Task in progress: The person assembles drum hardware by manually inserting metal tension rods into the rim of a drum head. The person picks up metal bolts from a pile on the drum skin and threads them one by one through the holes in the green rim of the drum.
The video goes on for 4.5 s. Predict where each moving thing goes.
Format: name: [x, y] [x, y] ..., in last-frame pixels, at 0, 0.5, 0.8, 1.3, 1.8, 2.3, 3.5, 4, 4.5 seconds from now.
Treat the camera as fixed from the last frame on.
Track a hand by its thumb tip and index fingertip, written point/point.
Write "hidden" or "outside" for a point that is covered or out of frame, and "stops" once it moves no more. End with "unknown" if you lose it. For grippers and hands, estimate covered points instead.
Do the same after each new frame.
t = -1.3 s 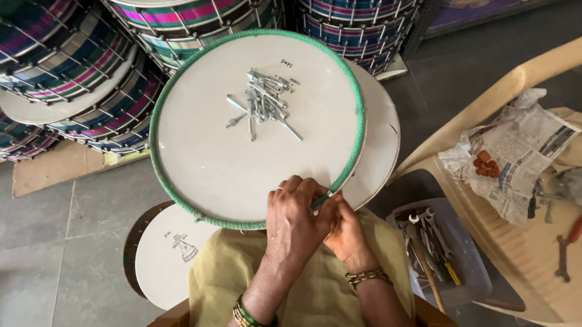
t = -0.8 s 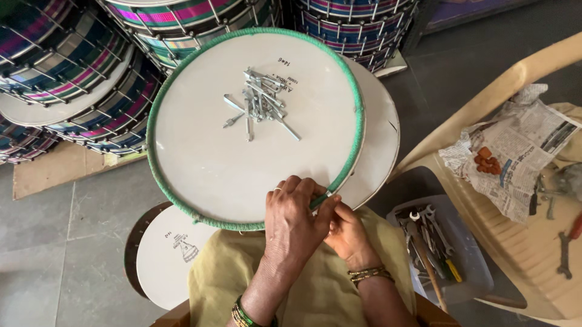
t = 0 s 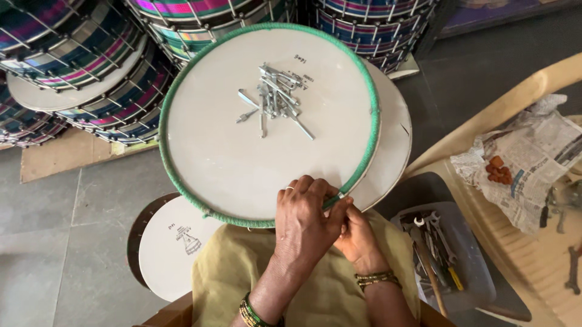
right hand: [348, 199]/[333, 201] [350, 197]/[335, 196] [348, 195]/[334, 195] [348, 195]/[334, 193] [349, 198]/[333, 196] [349, 197]/[331, 193] [350, 197]/[344, 203] [371, 184]/[367, 174] [369, 169]/[364, 174]

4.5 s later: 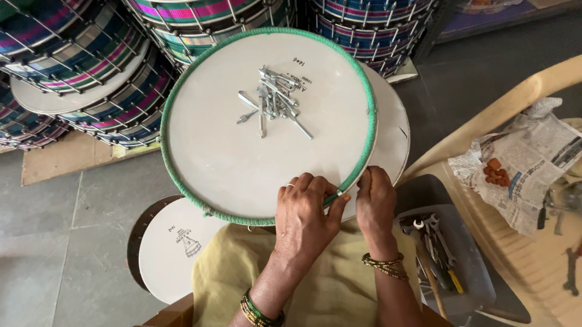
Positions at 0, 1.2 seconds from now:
right hand: [367, 170]/[362, 175] [344, 192]/[332, 184]

